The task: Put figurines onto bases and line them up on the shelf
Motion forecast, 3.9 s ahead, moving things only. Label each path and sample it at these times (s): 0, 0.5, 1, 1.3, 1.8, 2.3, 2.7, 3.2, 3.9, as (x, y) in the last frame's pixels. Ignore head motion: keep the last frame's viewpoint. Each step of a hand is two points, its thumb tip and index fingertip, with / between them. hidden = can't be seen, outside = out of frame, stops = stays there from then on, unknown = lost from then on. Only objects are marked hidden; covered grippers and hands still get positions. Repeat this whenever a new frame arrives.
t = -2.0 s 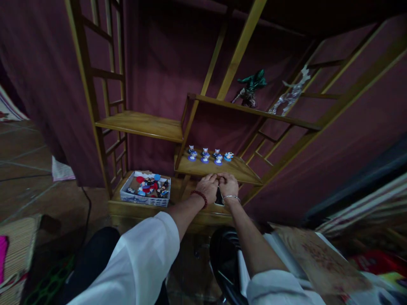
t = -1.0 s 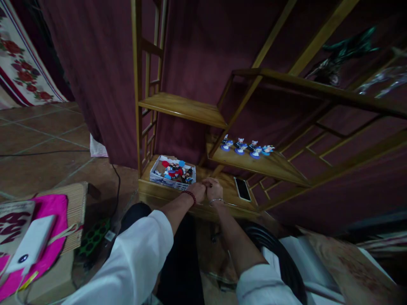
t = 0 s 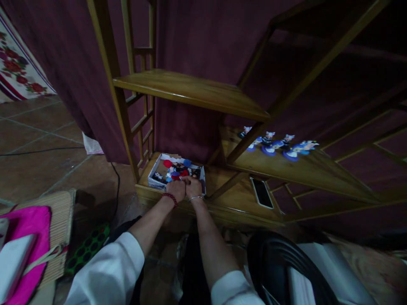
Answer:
left hand: (182, 187)/(182, 189) (182, 186)/(180, 187) (179, 188)/(175, 191) (178, 186)/(175, 188) (176, 181)/(177, 181) (174, 178)/(177, 176) (174, 177)/(176, 176) (174, 178)/(177, 179) (178, 184)/(181, 183)
right hand: (187, 182)/(181, 178) (185, 183)/(181, 183) (183, 190)/(180, 189) (182, 186)/(178, 186) (183, 179)/(179, 177) stops

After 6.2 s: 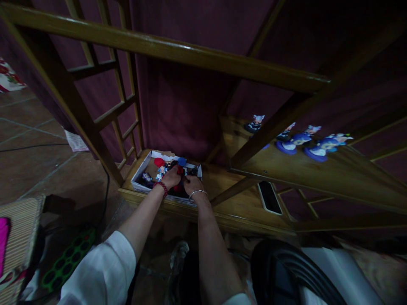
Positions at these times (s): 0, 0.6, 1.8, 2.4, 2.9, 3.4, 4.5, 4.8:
right hand: (184, 180)/(181, 182) (182, 179)/(178, 180) (179, 178)/(176, 177) stops

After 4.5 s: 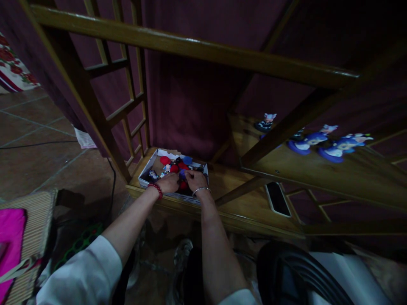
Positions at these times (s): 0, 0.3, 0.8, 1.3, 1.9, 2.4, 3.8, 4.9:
left hand: (178, 184)/(178, 187) (172, 177)/(172, 182) (175, 176)/(177, 174) (176, 179)/(178, 174) (178, 179)/(181, 172) unknown
right hand: (186, 174)/(183, 173) (187, 174)/(183, 173) (185, 173)/(182, 172) (184, 174)/(181, 172) (182, 177)/(178, 173) (182, 178)/(177, 175) (184, 175)/(182, 168) (191, 174)/(191, 168)

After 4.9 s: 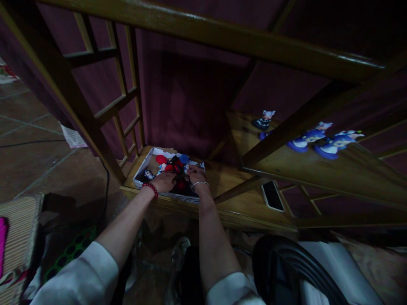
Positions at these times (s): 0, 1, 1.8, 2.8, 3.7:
small white and blue figurine: (188, 169) hidden (187, 170) (174, 163) (170, 167)
left hand: (175, 181)/(178, 180) (175, 184)/(177, 185) (175, 183)/(176, 184) (175, 165)/(175, 163) (169, 166)/(169, 163)
right hand: (188, 173)/(187, 167) (184, 174)/(180, 170) (190, 172)/(185, 168) (171, 174)/(170, 163) (177, 176)/(172, 172)

